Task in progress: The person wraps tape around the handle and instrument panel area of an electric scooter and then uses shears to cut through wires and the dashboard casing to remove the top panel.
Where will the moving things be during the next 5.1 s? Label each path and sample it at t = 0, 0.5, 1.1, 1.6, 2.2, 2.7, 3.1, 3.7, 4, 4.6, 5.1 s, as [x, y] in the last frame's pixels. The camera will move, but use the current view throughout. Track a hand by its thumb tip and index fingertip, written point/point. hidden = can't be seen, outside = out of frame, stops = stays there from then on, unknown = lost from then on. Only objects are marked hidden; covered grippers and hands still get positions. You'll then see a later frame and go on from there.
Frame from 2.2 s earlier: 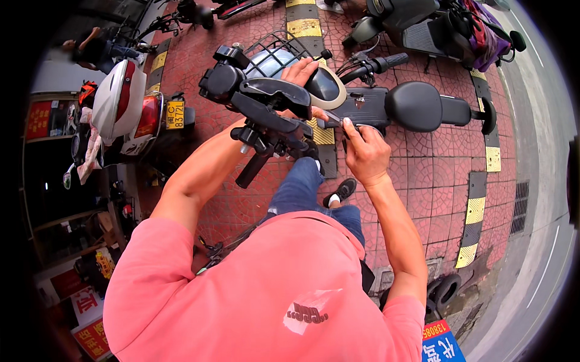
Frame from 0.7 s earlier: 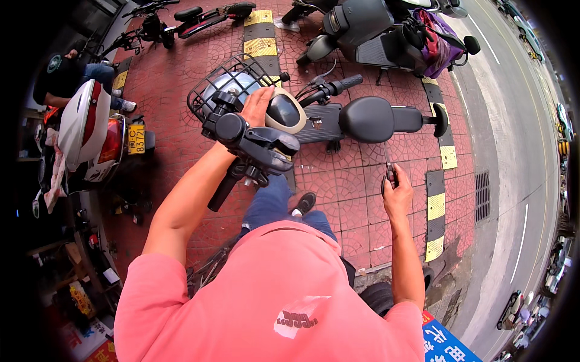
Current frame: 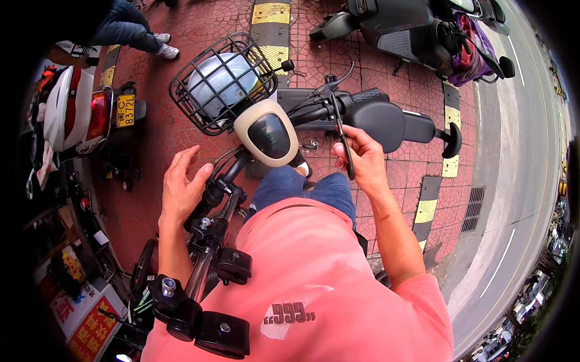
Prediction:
black-handled shears: [343, 140] [350, 50] [353, 57] outside hidden hidden hidden hidden [370, 23] [350, 61] [331, 104]
electric scooter with wire basket: [290, 113] [280, 126] [292, 150] [276, 156] [261, 139] [263, 92] [261, 93] [257, 106] [262, 149] [278, 149] [300, 161]
beige dashboard cover: [266, 133] [266, 133] [266, 133] [266, 133] [266, 133] [266, 133] [266, 133] [266, 133] [266, 133] [266, 133] [258, 144]
left hand: [211, 167]/[199, 150] [206, 186]/[189, 173] [175, 229]/[161, 209] [232, 230]/[215, 224] [238, 212]/[222, 212] unknown
right hand: [335, 146]/[338, 127] [353, 60]/[354, 43] [353, 62]/[347, 47] [339, 1]/outside [386, 8]/outside [405, 22]/[398, 9] [409, 26]/[401, 15] [390, 37]/[380, 21] [374, 29]/[368, 12] [355, 68]/[357, 47] [336, 109]/[331, 96]

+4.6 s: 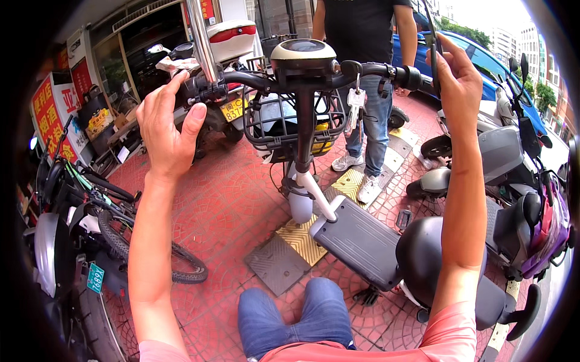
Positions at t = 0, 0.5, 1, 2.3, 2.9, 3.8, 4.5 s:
black-handled shears: [434, 50] [409, 86] [401, 90] [386, 78] [388, 79] [375, 84] [368, 94]
electric scooter with wire basket: [308, 181] [325, 183] [332, 185] [320, 177] [320, 177] [336, 170] [337, 170]
beige dashboard cover: [303, 49] [309, 48] [324, 51] [320, 48] [307, 51] [305, 50] [302, 50]
left hand: [201, 103]/[183, 73] [286, 55]/[270, 52] [293, 47]/[291, 36] [298, 56]/[281, 57] [322, 60]/[279, 54] [315, 54]/[271, 48] [314, 55]/[269, 50]
right hand: [439, 53]/[438, 35] [413, 100]/[411, 72] [409, 112]/[406, 81] [398, 83]/[384, 71] [393, 79]/[381, 72] [383, 92]/[376, 81] [374, 102]/[370, 87]

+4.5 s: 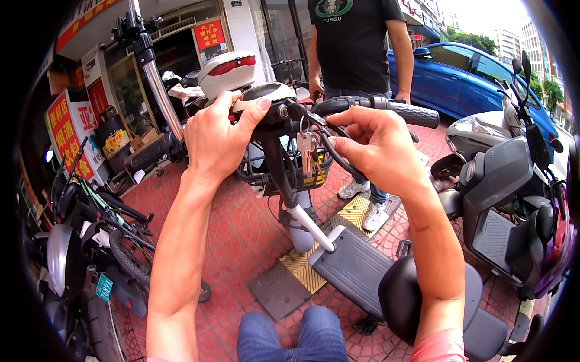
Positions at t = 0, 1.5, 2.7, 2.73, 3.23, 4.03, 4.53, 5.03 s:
black-handled shears: [328, 134] [321, 133] [309, 133] [307, 133] [307, 137] [324, 122] [321, 113] [318, 120]
left hand: [266, 103]/[235, 98] [267, 105]/[238, 97] [273, 103]/[242, 102] [273, 102]/[243, 101] [275, 101]/[243, 101] [277, 102]/[243, 102] [276, 103]/[242, 102] [286, 94]/[269, 73]
right hand: [333, 143]/[332, 125] [333, 146]/[330, 127] [310, 135]/[318, 122] [308, 135]/[317, 122] [303, 134]/[310, 123] [324, 121]/[326, 108] [326, 117]/[326, 105] [318, 125]/[321, 111]

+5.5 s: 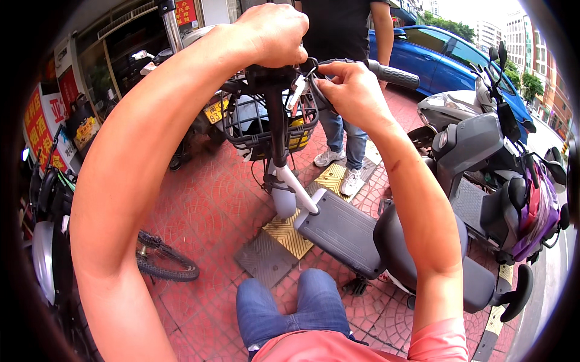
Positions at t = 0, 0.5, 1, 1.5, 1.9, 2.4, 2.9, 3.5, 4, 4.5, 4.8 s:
black-handled shears: [316, 81] [351, 114] [319, 84] [316, 73] [317, 68] [318, 67] [316, 71] [305, 65] [307, 61] [311, 63] [311, 55]
beige dashboard cover: [269, 53] [267, 53] [268, 53] [267, 53] [262, 54] [261, 54] [266, 57] [259, 54] [259, 51] [258, 55] [261, 51]
left hand: [295, 50]/[280, 42] [292, 56]/[290, 43] [296, 56]/[291, 49] [298, 53]/[292, 42] [294, 50]/[287, 39] [293, 46]/[285, 36] [301, 51]/[291, 42] [295, 47]/[284, 39] [298, 50]/[285, 42] [291, 53]/[279, 46] [295, 50]/[283, 43]
right hand: [317, 81]/[320, 71] [347, 117]/[347, 103] [342, 106]/[330, 75] [330, 82]/[316, 56] [331, 82]/[315, 57] [334, 79]/[319, 55] [333, 80]/[316, 56] [318, 65]/[307, 43] [324, 77]/[315, 53] [330, 70]/[313, 52] [335, 61]/[311, 45]

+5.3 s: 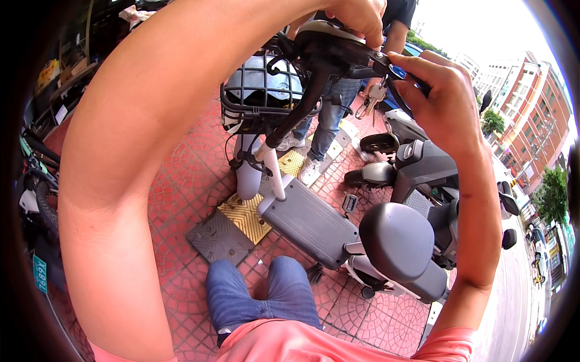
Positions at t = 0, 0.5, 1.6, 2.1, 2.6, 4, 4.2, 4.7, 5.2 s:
black-handled shears: [390, 67] [380, 66] [382, 64] [383, 62] [379, 63] [382, 79] [360, 68] [362, 100] [297, 79]
beige dashboard cover: [331, 29] [329, 28] [330, 27] [329, 27] [329, 27] hidden hidden [310, 25] hidden
left hand: [370, 48]/[352, 36] [367, 55]/[348, 34] [368, 50]/[348, 33] [372, 48]/[352, 37] [368, 51]/[346, 36] [323, 22]/[330, 25] [325, 23]/[332, 25] [336, 27]/[339, 28] [327, 27]/[332, 27]
right hand: [408, 80]/[394, 51] [387, 78]/[381, 55] [393, 74]/[387, 51] [396, 76]/[389, 55] [392, 74]/[385, 52] [391, 98]/[388, 71] [380, 81]/[371, 65] [362, 112]/[360, 94] [304, 63]/[281, 68]

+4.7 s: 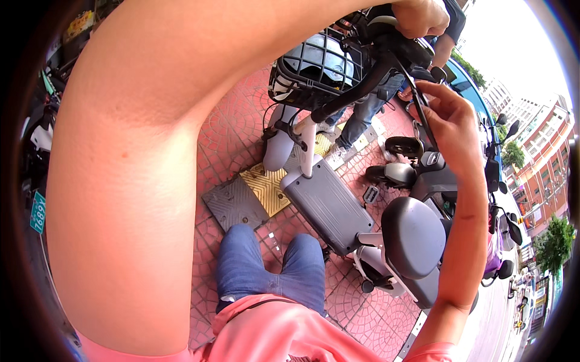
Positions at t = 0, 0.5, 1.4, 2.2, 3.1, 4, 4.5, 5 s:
black-handled shears: [417, 95] [369, 62] [390, 48] [385, 47] [454, 94] [471, 125] [449, 126] [452, 131]
electric scooter with wire basket: [309, 131] [321, 133] hidden [327, 133] [327, 132] [361, 139] [338, 140] [330, 134]
beige dashboard cover: [382, 20] hidden hidden hidden [402, 32] [379, 13] hidden outside
right hand: [416, 105]/[415, 90] [380, 51]/[355, 49] [398, 32]/[377, 35] [392, 35]/[374, 40] [446, 86]/[447, 96] [469, 110]/[462, 112] [468, 117]/[457, 115] [471, 120]/[460, 120]

